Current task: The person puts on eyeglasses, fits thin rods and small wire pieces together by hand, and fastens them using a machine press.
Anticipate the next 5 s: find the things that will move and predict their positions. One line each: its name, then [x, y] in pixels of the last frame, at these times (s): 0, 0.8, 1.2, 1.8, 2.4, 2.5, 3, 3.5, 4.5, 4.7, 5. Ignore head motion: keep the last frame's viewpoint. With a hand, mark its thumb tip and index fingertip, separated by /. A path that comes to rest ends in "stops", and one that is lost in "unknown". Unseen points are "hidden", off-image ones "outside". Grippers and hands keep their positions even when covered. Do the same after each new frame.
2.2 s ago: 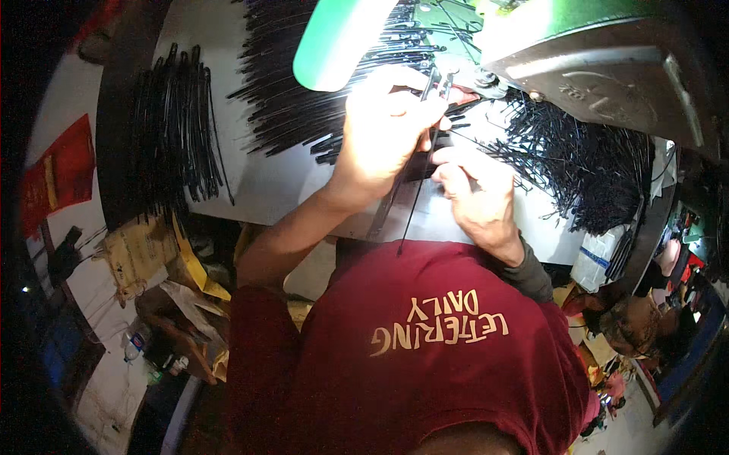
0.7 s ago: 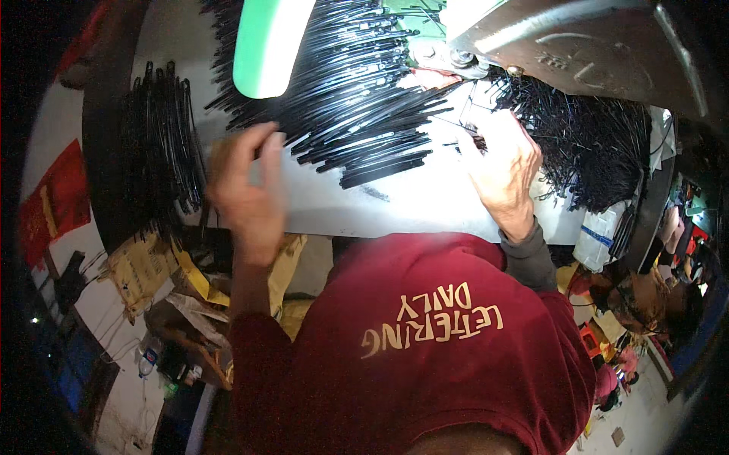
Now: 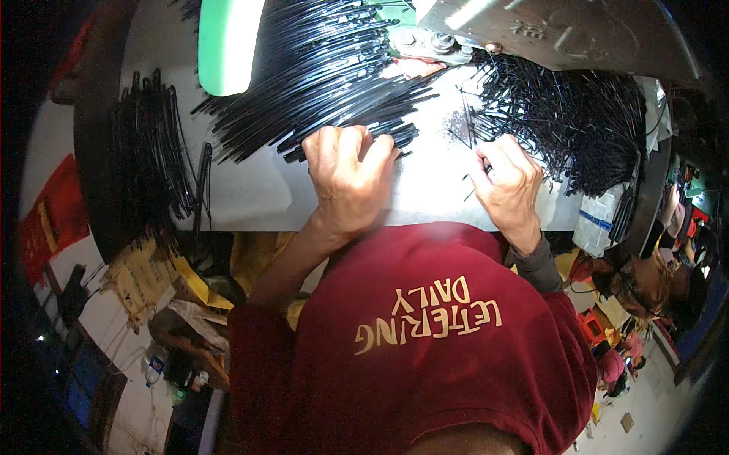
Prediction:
right hand: [478, 155]/[482, 155] [494, 188]/[494, 168] [490, 181]/[485, 153] [516, 160]/[512, 150] [459, 184]/[452, 171] [463, 193]/[457, 181] [506, 178]/[502, 163] [467, 128]/[467, 119] [480, 149]/[478, 126] [454, 160]/[450, 142] [443, 204]/[435, 186]

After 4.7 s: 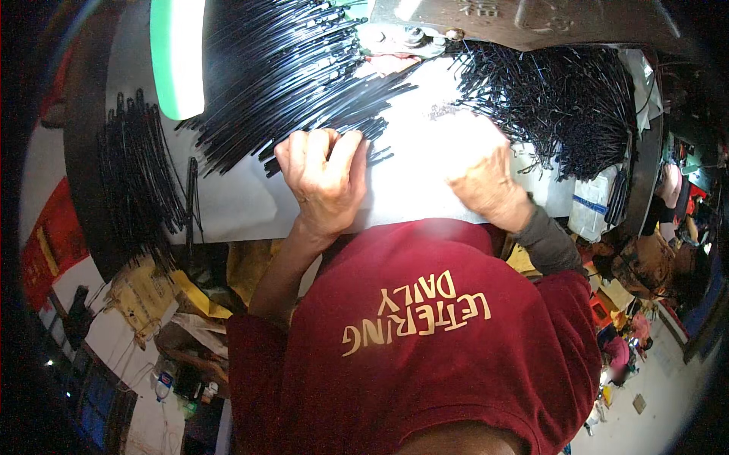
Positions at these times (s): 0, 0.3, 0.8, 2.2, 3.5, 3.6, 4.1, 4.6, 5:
short hooked black wire: hidden hidden hidden [452, 195] [452, 195] [452, 195] [450, 188] [465, 177] [477, 168]
right hand: [437, 154]/[431, 136] [429, 200]/[419, 182] [474, 130]/[475, 102] [480, 155]/[482, 147] [512, 159]/[518, 138] [506, 178]/[515, 156] [455, 214]/[451, 198] [468, 153]/[472, 142] [529, 145]/[555, 118]

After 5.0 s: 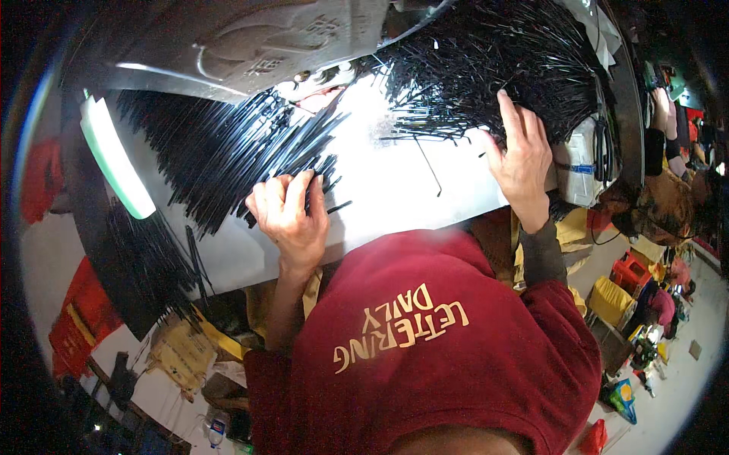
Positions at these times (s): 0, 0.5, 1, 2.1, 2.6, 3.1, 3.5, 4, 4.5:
straight thin black rod: hidden [440, 56] [440, 56] [406, 71] [436, 68] [401, 142] [374, 159] hidden hidden
left hand: [316, 180]/[309, 171] [319, 179]/[311, 170] [323, 179]/[314, 172] [327, 178]/[316, 170] [326, 180]/[315, 171] [325, 180]/[315, 171] [324, 181]/[316, 171] [373, 219]/[360, 195] [380, 215]/[374, 180]
right hand: [487, 129]/[502, 93] [455, 120]/[458, 80] [432, 124]/[447, 75] [425, 86]/[419, 72] [484, 68]/[474, 52] [465, 134]/[463, 120] [436, 148]/[427, 138] [411, 189]/[393, 152] [408, 208]/[391, 182]

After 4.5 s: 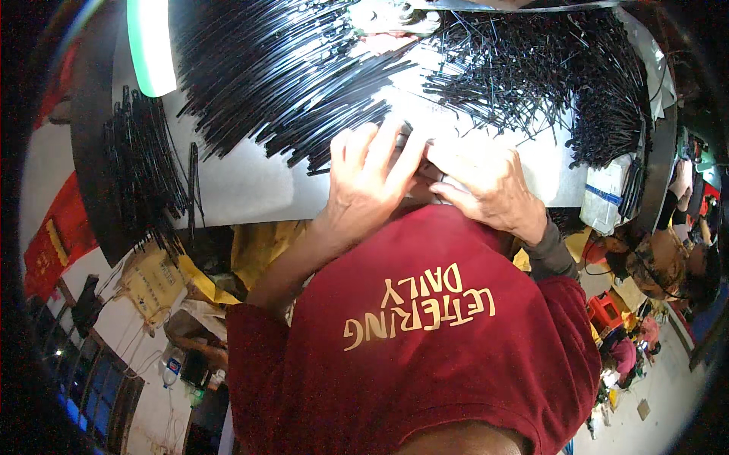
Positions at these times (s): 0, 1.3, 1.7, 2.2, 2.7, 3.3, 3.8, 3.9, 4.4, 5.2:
bunch of short black wire pieces: [424, 166] [448, 183] [445, 181] [440, 177] [441, 169] [448, 164] [443, 178] stops
left hand: [410, 180]/[420, 141] [419, 195]/[426, 181] [423, 187]/[439, 162] [416, 184]/[432, 168] [422, 181]/[428, 162] [419, 182]/[425, 166] [413, 189]/[421, 175] [414, 190]/[422, 175] [412, 186]/[428, 173] [415, 185]/[429, 171]
right hand: [445, 180]/[437, 148] [491, 178]/[487, 160] [472, 184]/[461, 171] [448, 199]/[440, 148] [469, 174]/[468, 157] [495, 164]/[493, 154] [517, 147]/[511, 135] [506, 143]/[504, 132] [495, 153]/[483, 133] [484, 153]/[482, 139]

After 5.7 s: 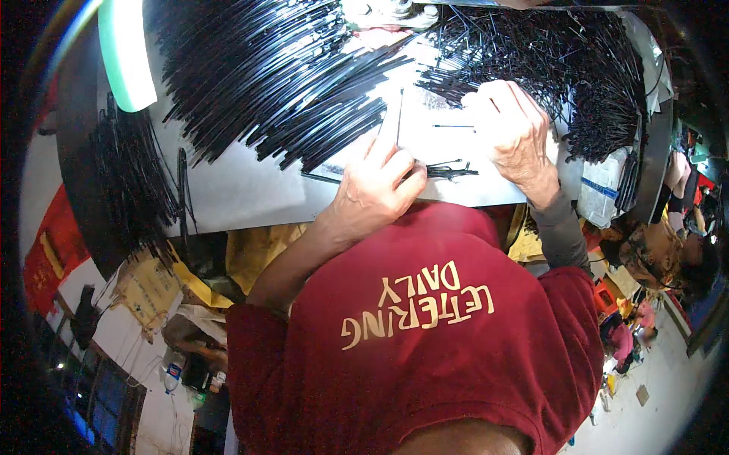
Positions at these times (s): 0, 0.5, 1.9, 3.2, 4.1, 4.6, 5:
left hand: [414, 180]/[428, 169] [415, 181]/[429, 170] [413, 186]/[426, 172] [410, 182]/[425, 168] [412, 186]/[425, 171] [415, 184]/[417, 166] [413, 165]/[404, 146]
right hand: [472, 120]/[472, 101] [490, 112]/[504, 99] [490, 116]/[494, 96] [458, 127]/[454, 109] [479, 139]/[470, 121] [480, 162]/[481, 151] [489, 158]/[488, 147]

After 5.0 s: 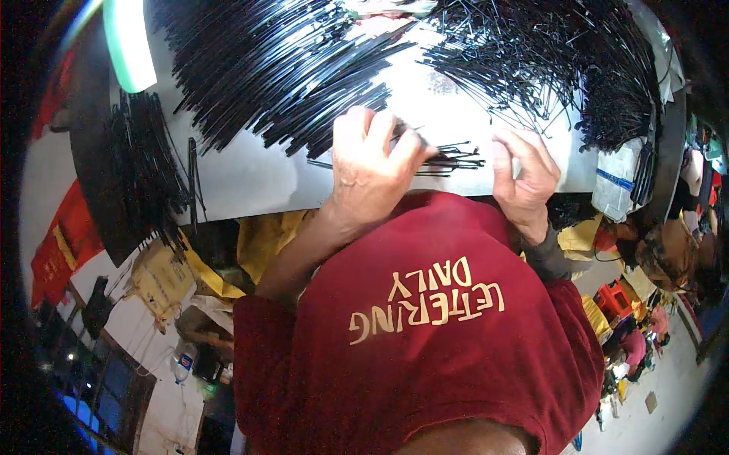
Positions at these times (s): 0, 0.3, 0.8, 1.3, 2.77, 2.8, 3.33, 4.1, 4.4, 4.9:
straight thin black rod: [328, 165] [328, 165] [349, 170] [330, 140] [307, 164] stops
bunch of short black wire pieces: [442, 159] [444, 148] [422, 146] [418, 149] [416, 139] [414, 139] [406, 142] [409, 142] [408, 145] [416, 144]
left hand: [420, 152]/[409, 131] [425, 169]/[427, 142] [338, 168]/[330, 154] [300, 177]/[300, 171] [393, 161]/[400, 151] [391, 162]/[397, 152] [380, 172]/[387, 155] [386, 171]/[393, 151] stops
right hand: [498, 145]/[497, 132] [494, 142]/[492, 120] [468, 142]/[462, 115] [440, 155]/[433, 136] [483, 146]/[481, 130] [484, 147]/[482, 131] [494, 126]/[497, 115] [499, 126]/[498, 112] [437, 145]/[433, 135] [478, 143]/[470, 130]

